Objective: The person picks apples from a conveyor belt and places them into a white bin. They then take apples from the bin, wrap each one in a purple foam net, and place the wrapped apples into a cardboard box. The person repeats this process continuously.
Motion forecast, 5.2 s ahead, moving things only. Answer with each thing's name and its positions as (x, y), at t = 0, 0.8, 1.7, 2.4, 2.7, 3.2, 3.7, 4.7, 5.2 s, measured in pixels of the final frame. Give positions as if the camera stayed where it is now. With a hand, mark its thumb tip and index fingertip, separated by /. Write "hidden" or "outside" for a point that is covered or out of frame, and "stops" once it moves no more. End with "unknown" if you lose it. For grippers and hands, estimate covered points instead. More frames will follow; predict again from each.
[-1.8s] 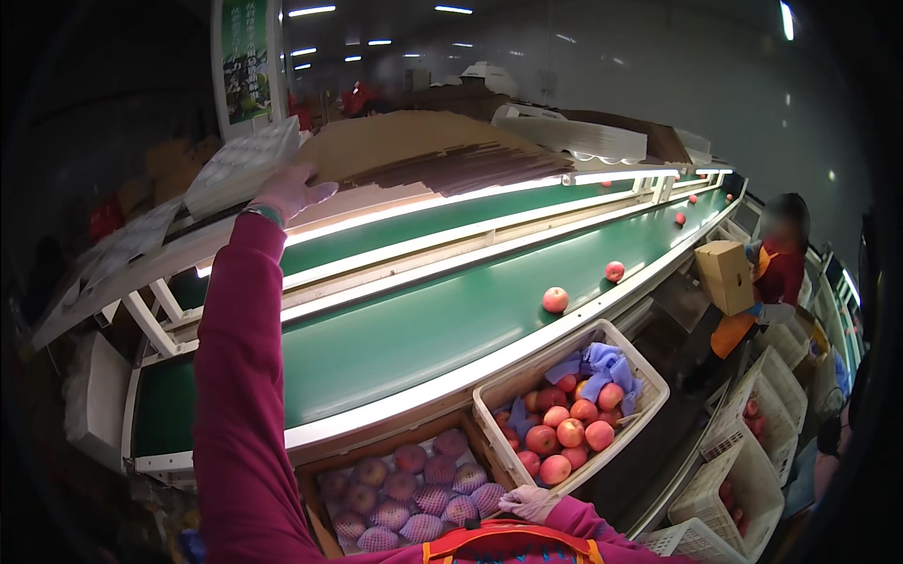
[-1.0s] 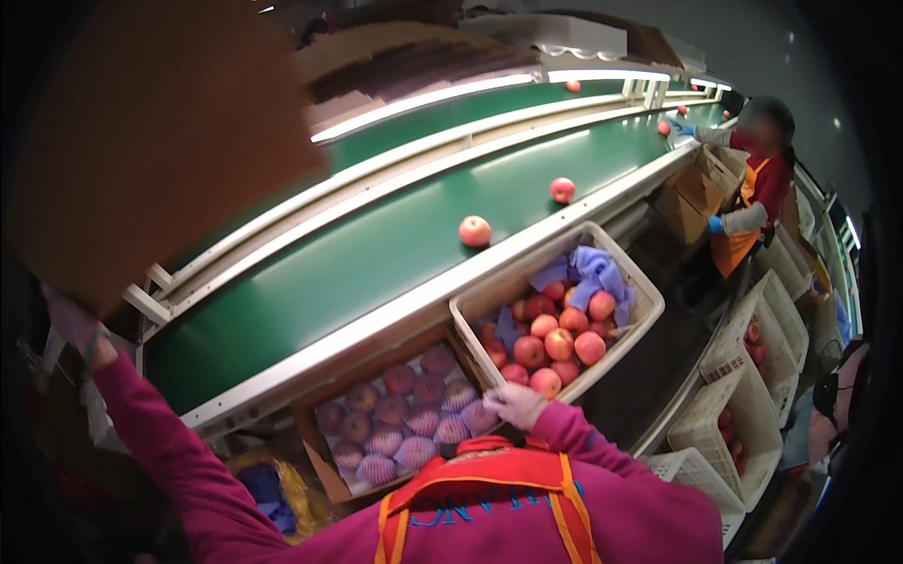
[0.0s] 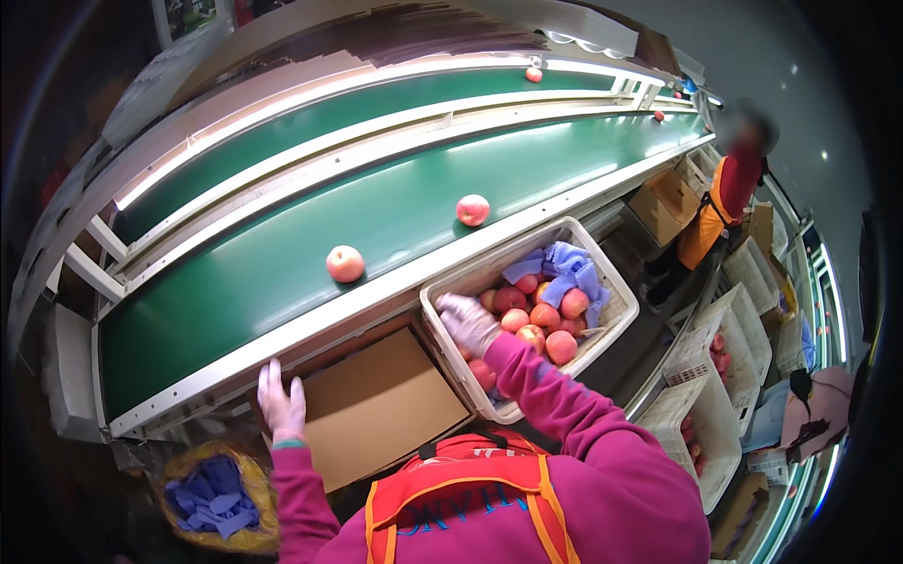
white molded foam tray: (576, 17) (576, 17) (576, 17) (576, 17) (553, 17) hidden hidden (530, 2) (300, 309)
red apple: (344, 264) (314, 307) (498, 361) (507, 361) stops
pinkish red apple: (473, 210) (396, 248) (536, 316) (514, 324) stops
left hand: (299, 384)/(276, 364) (286, 297)/(326, 287) (514, 360)/(485, 342) (296, 69)/(282, 16) (298, 48)/(273, 28) (327, 36)/(294, 25) (304, 34)/(266, 22) (313, 338)/(284, 298) (195, 428)/(224, 365)
right hand: (440, 321)/(439, 308) (397, 226)/(378, 243) (532, 311)/(529, 310) (581, 4)/outside (577, 17)/(566, 8) unknown

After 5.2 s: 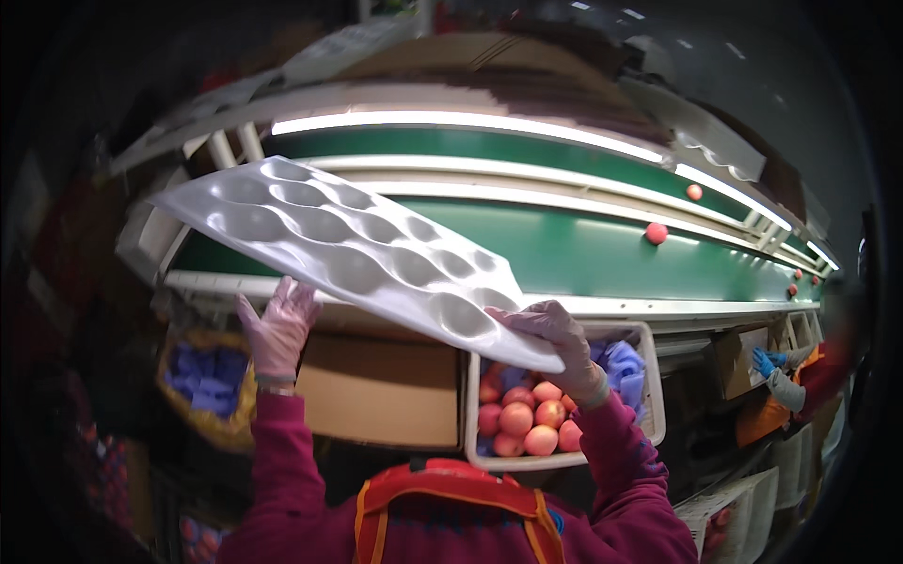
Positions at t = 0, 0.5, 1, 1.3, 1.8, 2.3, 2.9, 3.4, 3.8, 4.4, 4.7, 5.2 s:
white molded foam tray: (360, 254) (354, 382) (376, 388) (381, 382) (391, 383) stops
red apple: (656, 234) (656, 234) (656, 234) (656, 234) (656, 234) (656, 234) (451, 206) (517, 330) (535, 395) (526, 364) stops
purple foam net: hidden hidden hidden hidden hidden (578, 360) (572, 429) (575, 402) (592, 421) (532, 448) (547, 441) (569, 429)
left hand: (238, 301)/(290, 278) (259, 375)/(274, 370) (334, 411)/(331, 372) (346, 419)/(342, 378) (359, 406)/(356, 384) (448, 302)/(449, 275) (454, 213)/(438, 197) (508, 297)/(530, 323) (554, 392)/(537, 379) (538, 423)/(540, 410) (543, 423)/(544, 413) (555, 423)/(556, 414)
right hand: (522, 340)/(514, 320) (438, 413)/(444, 414) (446, 422)/(445, 411) (426, 430)/(421, 410) (559, 371)/(560, 357) (569, 360)/(571, 360) (575, 426)/(575, 419) (581, 398)/(578, 392) (597, 410)/(605, 391) (542, 431)/(538, 417) (549, 419)/(543, 421) (562, 410)/(556, 406)

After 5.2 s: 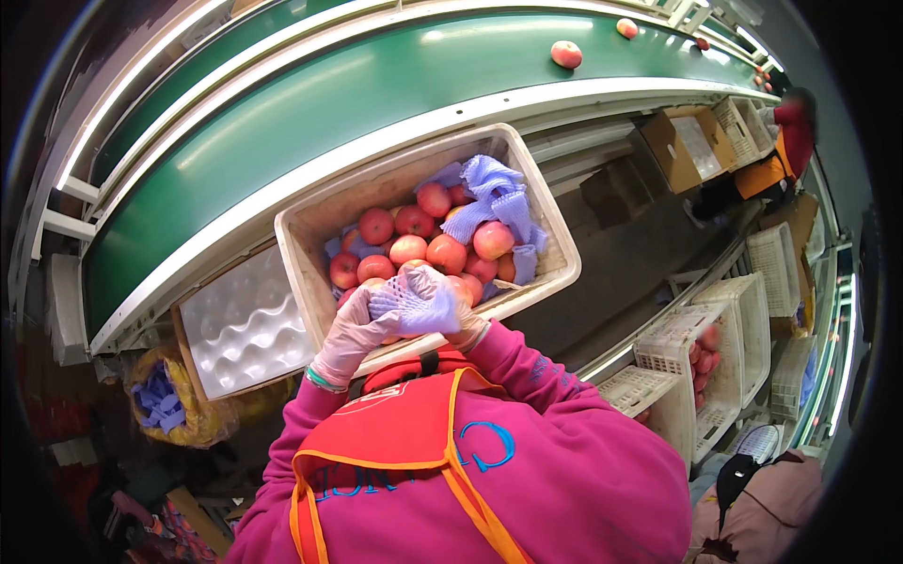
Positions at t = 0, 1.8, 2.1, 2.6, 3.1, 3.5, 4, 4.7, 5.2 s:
purple foam net: (415, 306) (396, 324) (387, 346) (361, 324) (345, 311) (346, 308) (303, 309) (183, 327) (209, 319)
large red apple: hidden (375, 289) (362, 309) (332, 292) (332, 296) (346, 301) (286, 322) (183, 343) (213, 319)
left hand: (387, 309)/(385, 296) (395, 339)/(383, 317) (393, 346)/(328, 270) (370, 312)/(290, 271) (300, 315)/(317, 274) (302, 328)/(334, 279) (315, 348)/(250, 279) (188, 357)/(184, 324) (210, 335)/(209, 324)
right hand: (400, 284)/(388, 282) (397, 261)/(361, 292) (372, 278)/(357, 281) (361, 301)/(348, 311) (365, 271)/(349, 274) (333, 247)/(344, 268) (315, 360)/(283, 286) (182, 360)/(154, 298) (208, 334)/(221, 306)

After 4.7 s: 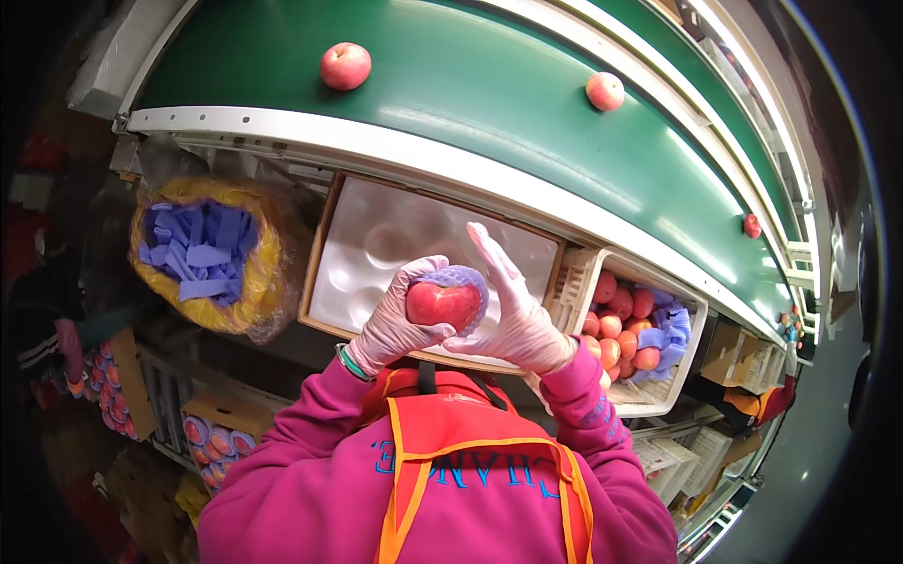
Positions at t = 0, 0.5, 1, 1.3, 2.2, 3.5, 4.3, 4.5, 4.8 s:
purple foam net: (460, 282) (401, 234) (363, 192) (374, 212) stops
large red apple: (443, 302) (417, 246) (368, 205) stops
red apple: (344, 66) (344, 66) (344, 66) (206, 71) (445, 155) (574, 273) stops
red and yellow apple: (605, 92) (605, 92) (605, 92) (605, 92) (588, 246) hidden (554, 500) (538, 517) (498, 532)
dark red apple: (752, 226) (752, 226) (752, 226) (752, 226) (752, 226) (538, 41) (635, 449) (606, 499) (580, 534)
left hand: (455, 334)/(439, 263) (394, 257)/(386, 234) (351, 214)/(350, 194) (196, 66)/(167, 48) (421, 103)/(484, 122) (554, 53)/(523, 23) (605, 455)/(683, 420) (581, 502)/(655, 474) (588, 540)/(597, 518)
right hand: (453, 338)/(478, 229) (392, 253)/(425, 230) (365, 237)/(382, 206) (414, 24)/outside (623, 236)/(578, 217) (583, 505)/(577, 492) (568, 516)/(565, 487) (548, 533)/(549, 505) (501, 548)/(506, 525)

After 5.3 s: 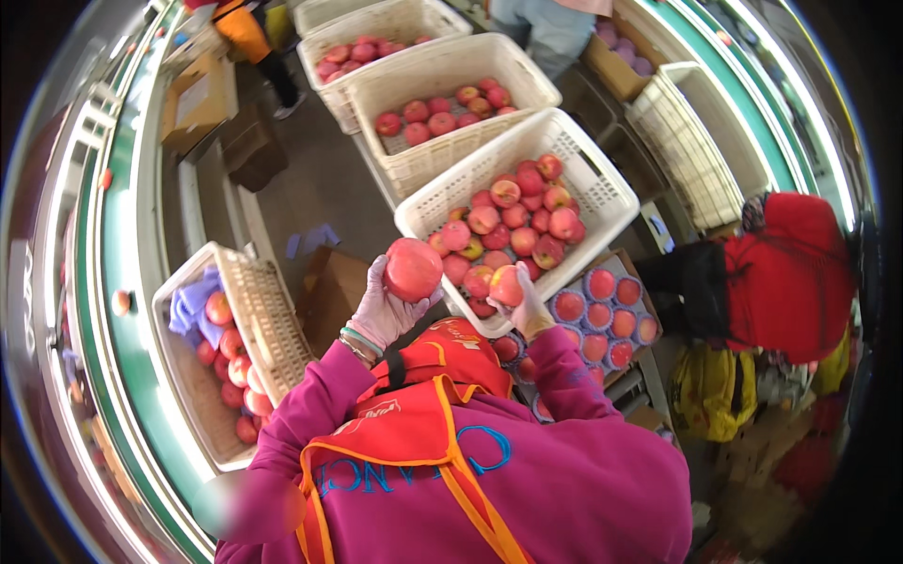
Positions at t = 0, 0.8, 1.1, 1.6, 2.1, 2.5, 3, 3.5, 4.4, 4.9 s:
red and pale yellow apple: (121, 302) (121, 302) (121, 302) (121, 302) (121, 302) (176, 512) (160, 494) (204, 381) hidden hidden
red apple with yellow patch: (106, 179) (106, 179) (106, 179) (106, 179) (106, 179) (106, 179) (106, 179) (106, 179) (160, 446) (198, 396)
left hand: (384, 254)/(428, 263) (337, 260)/(337, 237) (233, 361)/(224, 346) (210, 426)/(201, 434) (203, 411)/(187, 414) (211, 487)/(201, 506) (197, 498)/(191, 460) (219, 422)/(218, 416) (207, 456)/(203, 468) (209, 464)/(206, 474)
right hand: (526, 267)/(508, 271) (310, 236)/(281, 235) (164, 333)/(147, 352) (146, 421)/(145, 414) (164, 408)/(164, 419) (174, 373)/(172, 386) (190, 385)/(193, 400) (222, 372)/(228, 372) (166, 461)/(149, 448) (176, 389)/(196, 406)

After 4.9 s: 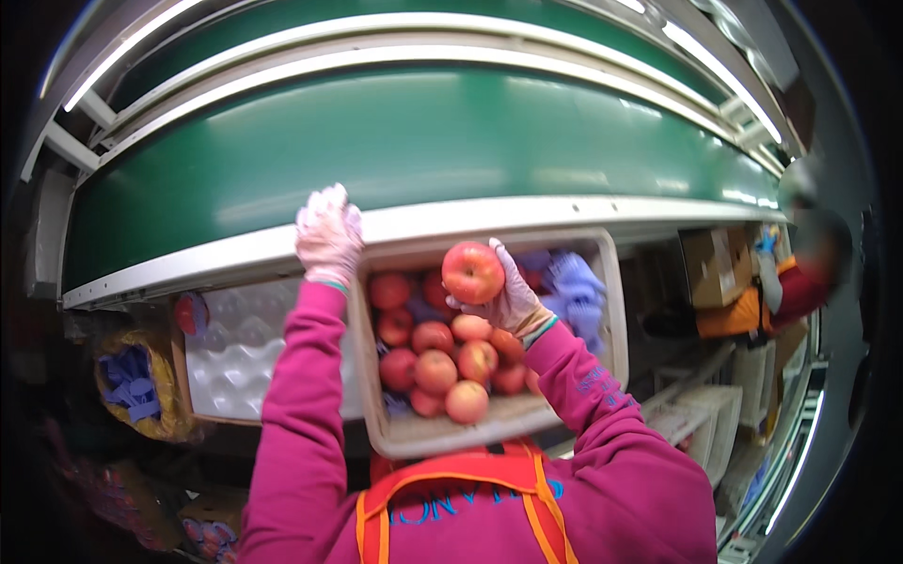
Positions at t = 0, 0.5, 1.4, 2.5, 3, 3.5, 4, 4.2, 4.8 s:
red apple with yellow patch: (473, 272) (547, 379) stops
purple foam net: hidden (581, 298) (497, 441) (491, 437) (515, 430) (502, 457) (463, 415) (509, 429) (535, 440)
large pinkish red apple: (557, 341) (557, 341) (557, 341) (557, 341) (557, 341) (557, 341) (559, 344) (571, 421) (541, 483)
left hand: (355, 210)/(339, 188) (413, 376)/(415, 360) (503, 414)/(511, 384) (506, 420)/(501, 425) (507, 439)/(512, 419) (493, 442)/(506, 435) (465, 432)/(461, 404) (505, 430)/(511, 400) (549, 505)/(540, 441)
right hand: (500, 245)/(460, 261) (567, 312)/(573, 294) (502, 419)/(502, 409) (524, 418)/(516, 389) (515, 421)/(529, 414) (544, 374)/(537, 374) (552, 355)/(556, 312) (549, 448)/(581, 378) (530, 431)/(501, 430)

